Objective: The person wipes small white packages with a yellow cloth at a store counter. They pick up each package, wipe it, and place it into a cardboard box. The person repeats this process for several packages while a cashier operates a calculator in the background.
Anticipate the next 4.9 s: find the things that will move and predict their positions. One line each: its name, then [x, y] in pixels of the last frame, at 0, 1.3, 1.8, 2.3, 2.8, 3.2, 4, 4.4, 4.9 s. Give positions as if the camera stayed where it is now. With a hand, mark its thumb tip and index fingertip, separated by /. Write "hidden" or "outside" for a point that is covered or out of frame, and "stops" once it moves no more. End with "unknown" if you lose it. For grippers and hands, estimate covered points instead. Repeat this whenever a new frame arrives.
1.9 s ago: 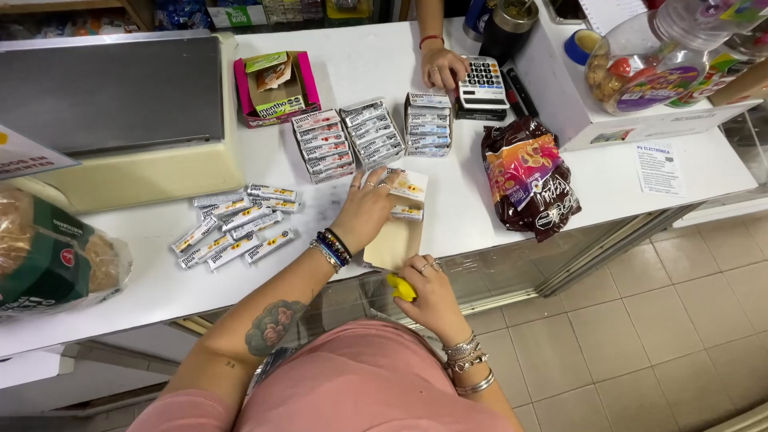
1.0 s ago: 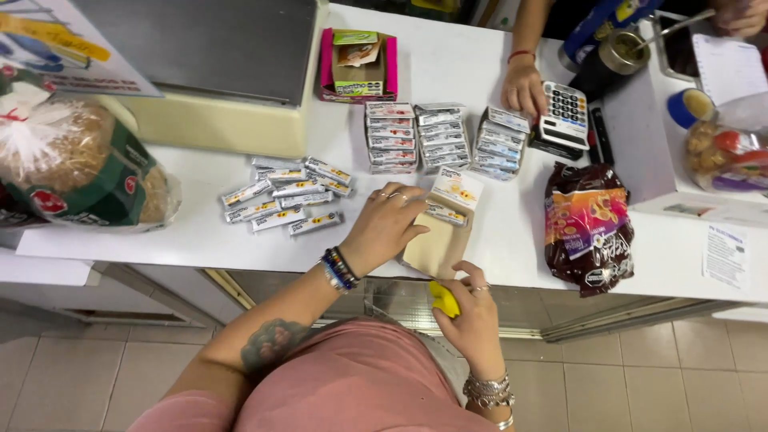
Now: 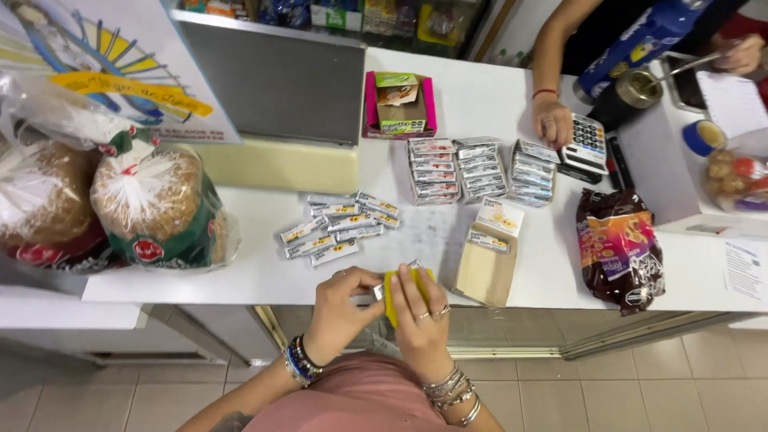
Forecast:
yellow cloth: [406, 295] [431, 335] [519, 349] [491, 323] [491, 312] [492, 314] [480, 315] [429, 314] [437, 301]
small white candy package: [394, 281] [437, 324] [487, 272] [493, 248] [498, 248] [492, 249] stops
small white candy package: [334, 253] [334, 253] [334, 253] [334, 253] [334, 253] [334, 253] [334, 253] [338, 253] [424, 288]
left hand: [382, 299]/[382, 285] [420, 328]/[433, 318] [477, 277]/[477, 271] [483, 255]/[486, 250] [465, 246]/[491, 235] [457, 255]/[485, 241] [336, 260]/[338, 255] [332, 269]/[325, 253] [413, 292]/[419, 281]
right hand: [398, 294]/[393, 277] [432, 328]/[423, 320] [521, 332]/[517, 338] [491, 332]/[488, 318] [491, 321]/[487, 305] [488, 321]/[494, 314] [496, 305]/[479, 293] [439, 305]/[423, 292] [433, 310]/[425, 286]

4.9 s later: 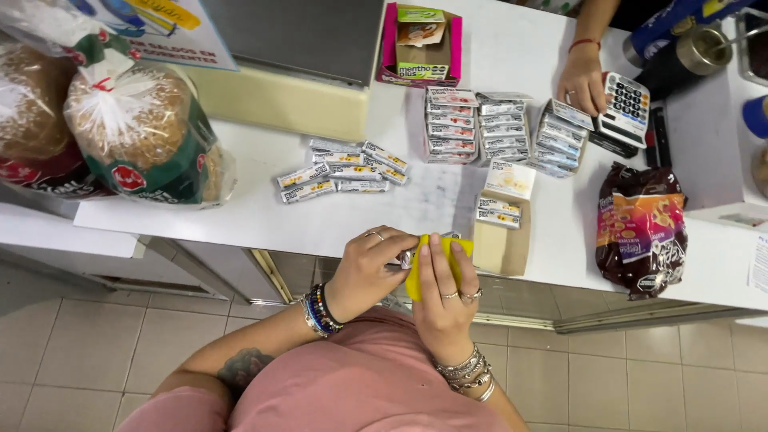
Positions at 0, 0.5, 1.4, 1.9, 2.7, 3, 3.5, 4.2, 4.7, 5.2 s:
yellow cloth: [434, 265] [480, 275] [407, 221] stops
small white candy package: [422, 250] [454, 262] [435, 237] [434, 243] [476, 270] [489, 279] [519, 288] [524, 305] [507, 297] [513, 298]
left hand: [410, 253]/[418, 242] [447, 268]/[458, 252] [415, 234]/[413, 215] [419, 259]/[427, 225] [468, 281]/[478, 275] [489, 289]/[489, 291] [490, 288]/[501, 271] [491, 280]/[503, 274] [481, 293]/[506, 280] [497, 302]/[515, 285]
right hand: [429, 274]/[424, 248] [473, 270]/[475, 252] [413, 238]/[428, 194] [454, 252]/[446, 231] [495, 259]/[474, 251] [501, 266]/[482, 258] [539, 302]/[530, 284] [538, 328]/[564, 323] [525, 312]/[541, 313] [531, 311]/[538, 319]

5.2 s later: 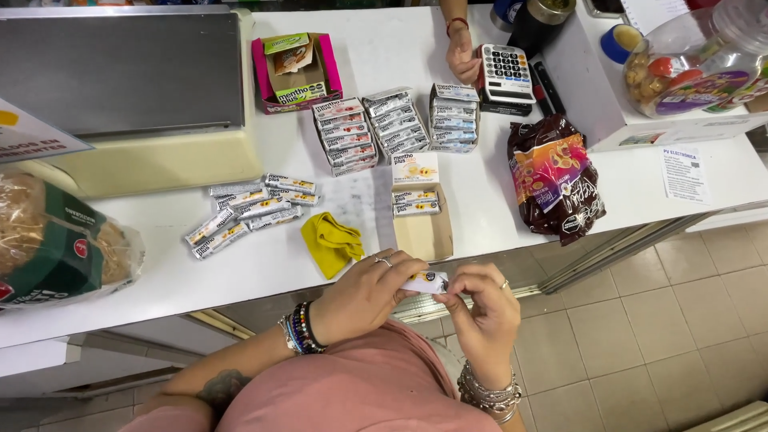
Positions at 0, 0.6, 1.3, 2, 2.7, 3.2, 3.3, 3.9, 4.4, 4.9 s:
small white candy package: [424, 282] [432, 279] [407, 284] [378, 272] [371, 267] [375, 273] [378, 275] [404, 268] [434, 278] [455, 279]
left hand: [415, 290]/[426, 268] [428, 288]/[438, 261] [407, 295]/[420, 273] [371, 279]/[390, 254] [378, 273]/[379, 249] [370, 276]/[375, 256] [376, 277]/[379, 259] [383, 293]/[387, 258] [415, 299]/[431, 280] [413, 284]/[439, 288]
right hand: [440, 289]/[448, 294] [463, 286]/[463, 278] [445, 282]/[441, 281] [417, 271]/[410, 264] [383, 266]/[387, 255] [388, 273]/[394, 264] [391, 274]/[397, 268] [411, 277]/[414, 252] [445, 270]/[432, 249] [462, 273]/[453, 254]

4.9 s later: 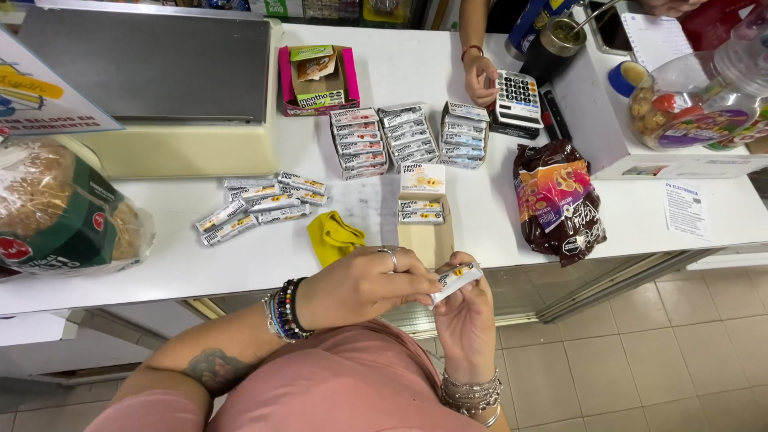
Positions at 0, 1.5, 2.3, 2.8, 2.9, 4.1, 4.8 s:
small white candy package: [455, 282] [464, 291] [468, 290] [467, 276] [473, 276] [484, 272] [475, 288]
left hand: [414, 282]/[439, 286] [425, 289]/[432, 278] [436, 296]/[452, 272] [413, 274]/[442, 272] [429, 280]/[445, 266] [435, 262]/[451, 260] [448, 291]/[468, 266]
right hand: [462, 278]/[454, 260] [469, 294]/[472, 280] [470, 300]/[490, 269] [467, 280]/[468, 262] [471, 278]/[473, 262] [466, 278]/[484, 264] [466, 293]/[483, 277]

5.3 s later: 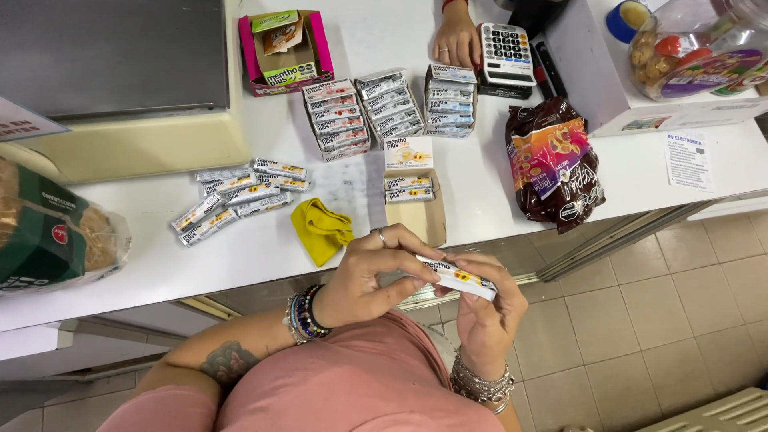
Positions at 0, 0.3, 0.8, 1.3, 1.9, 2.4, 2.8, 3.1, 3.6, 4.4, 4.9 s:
yellow cloth: [320, 229] [320, 229] [320, 229] [320, 229] [320, 229] [320, 229] [320, 229] [320, 229] [307, 222] [316, 254] [333, 286]
small white candy package: [456, 277] [451, 261] [462, 236] [443, 196] [418, 209] [414, 205] [420, 199] [413, 196] [406, 194] stops
small white candy package: [196, 212] [196, 212] [196, 212] [196, 212] [196, 212] [196, 212] [196, 212] [196, 212] [196, 207] [291, 239] [315, 265]
left hand: [425, 279]/[438, 276] [426, 255]/[433, 249] [445, 234]/[461, 203] [418, 185]/[437, 178] [400, 214]/[404, 202] [389, 205]/[394, 205] [396, 212]/[402, 211] [382, 220]/[390, 207] [201, 218]/[190, 203] [266, 286]/[282, 229] [317, 302]/[327, 234]
right hand: [467, 289]/[460, 266] [475, 274]/[470, 257] [502, 261]/[492, 233] [471, 197]/[477, 164] [434, 216]/[433, 200] [433, 210]/[428, 199] [436, 206]/[428, 198] [435, 200]/[429, 182] [298, 246]/[299, 217] [302, 252]/[318, 223] [312, 298]/[322, 268]

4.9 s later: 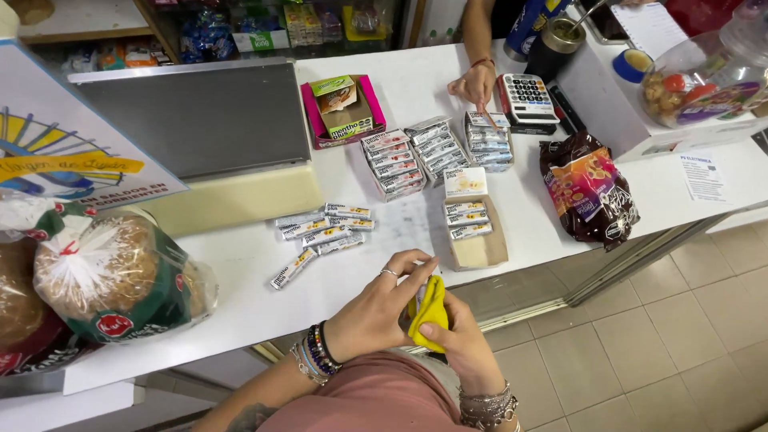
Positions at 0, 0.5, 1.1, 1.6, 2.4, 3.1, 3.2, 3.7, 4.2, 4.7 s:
yellow cloth: [428, 314] [516, 312] [561, 292] [493, 279] [485, 269] [437, 296] [422, 295] [384, 305] [453, 299] [525, 290]
small white candy package: [420, 294] [503, 319] [464, 238] [460, 238] [467, 230] stops
small white candy package: [292, 268] [292, 268] [292, 268] [292, 268] [292, 268] [294, 269] [293, 270] [369, 282] [443, 293] [476, 241]
left hand: [428, 328]/[437, 263] [516, 346]/[529, 275] [492, 245]/[474, 240] [460, 247]/[454, 239] [451, 234]/[458, 238] [287, 289]/[277, 269] [288, 289]/[279, 270] [361, 312]/[382, 259] [447, 328]/[456, 251] [472, 270]/[495, 225]
right hand: [420, 325]/[414, 298] [517, 306]/[506, 310] [559, 291]/[546, 283] [500, 288]/[501, 271] [480, 274]/[483, 262] [442, 269]/[417, 280] [427, 268]/[401, 279] [364, 303]/[367, 291] [460, 291]/[428, 266] [520, 282]/[506, 284]

